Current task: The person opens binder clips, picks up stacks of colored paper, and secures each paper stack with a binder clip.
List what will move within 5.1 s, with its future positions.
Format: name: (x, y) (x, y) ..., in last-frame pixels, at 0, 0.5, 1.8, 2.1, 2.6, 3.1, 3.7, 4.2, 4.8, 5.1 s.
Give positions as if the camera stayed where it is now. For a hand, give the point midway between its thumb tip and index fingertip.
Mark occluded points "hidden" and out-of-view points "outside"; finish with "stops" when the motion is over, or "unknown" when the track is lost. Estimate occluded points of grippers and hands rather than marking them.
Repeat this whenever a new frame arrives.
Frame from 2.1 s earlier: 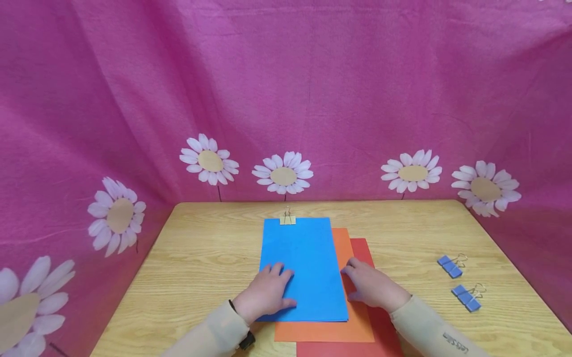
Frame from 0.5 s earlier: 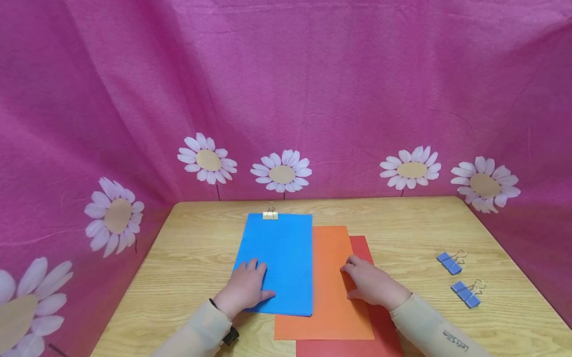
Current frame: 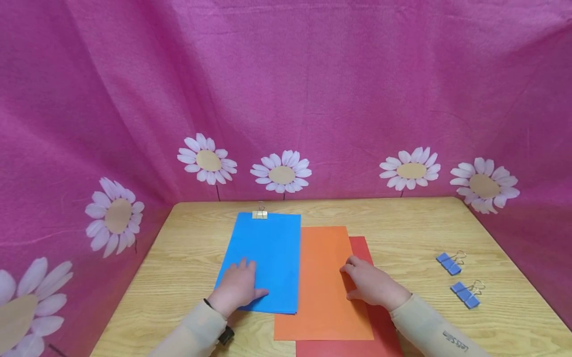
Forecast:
blue paper stack with yellow clip: (262, 260) (249, 258) (220, 251) (216, 250) (210, 249) (205, 248) (200, 248) (199, 248) (196, 249) (193, 248)
left hand: (266, 274) (254, 270) (226, 262) (222, 258) (216, 257) (212, 257) (207, 257) (206, 257) (203, 258) (200, 258)

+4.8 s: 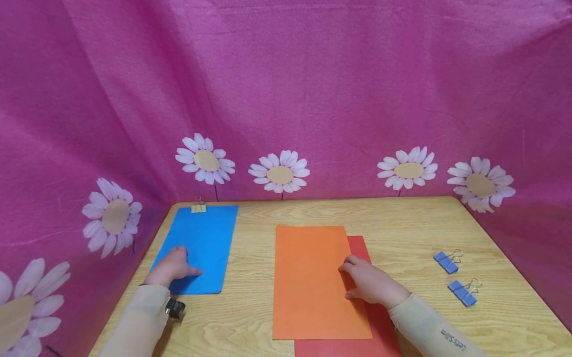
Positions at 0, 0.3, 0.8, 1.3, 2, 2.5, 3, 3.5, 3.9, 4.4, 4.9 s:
left hand: (201, 258) (198, 258) (197, 259) (209, 250) (252, 251) (273, 271) (284, 288) (291, 293) stops

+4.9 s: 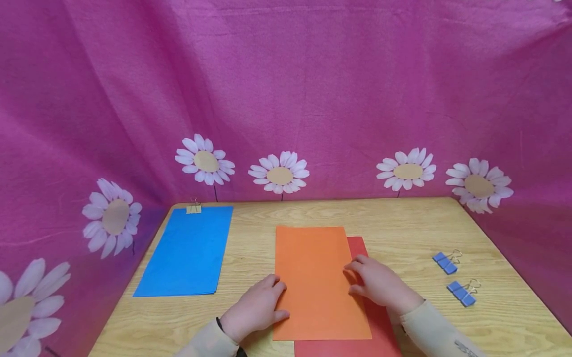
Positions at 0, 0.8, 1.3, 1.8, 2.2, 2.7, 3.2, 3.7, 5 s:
right hand: (348, 275) (397, 244) (443, 241) (448, 250) (453, 250) (455, 252) (453, 252) (450, 249) (437, 254)

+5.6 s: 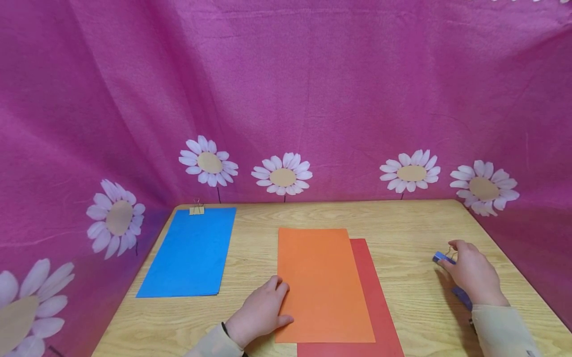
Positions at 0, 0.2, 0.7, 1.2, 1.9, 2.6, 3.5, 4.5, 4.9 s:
blue binder clip: (443, 259) (442, 259) (440, 258) (438, 258) (437, 256) (414, 247) (385, 248) (382, 250) (379, 248)
left hand: (295, 299) (295, 299) (295, 298) (295, 298) (297, 292) (291, 252) (289, 254) (287, 254) (283, 255)
right hand: (443, 250) (442, 249) (436, 251) (436, 249) (435, 248) (411, 241) (386, 244) (382, 245) (379, 244)

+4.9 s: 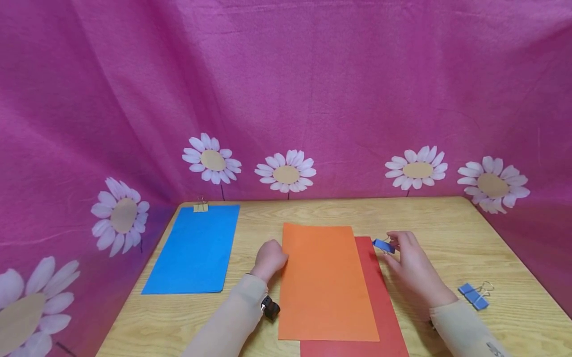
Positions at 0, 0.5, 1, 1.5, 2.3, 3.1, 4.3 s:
blue binder clip: (384, 246) (376, 244) (363, 240) (351, 239) (341, 229) (323, 223) (318, 223)
right hand: (384, 242) (378, 240) (367, 236) (355, 234) (346, 224) (328, 217) (322, 215)

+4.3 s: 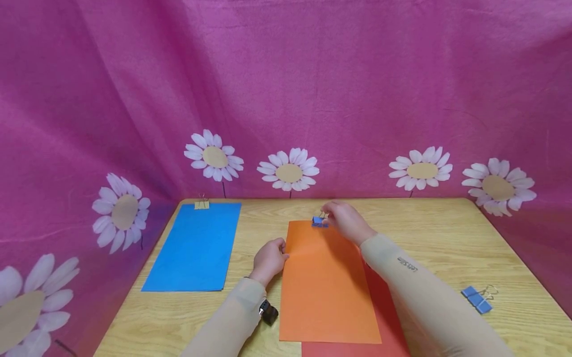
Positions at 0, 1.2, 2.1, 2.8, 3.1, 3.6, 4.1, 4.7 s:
right hand: (324, 215) (323, 219) (323, 217) (337, 229) (347, 242) (358, 263) (361, 272) (361, 273)

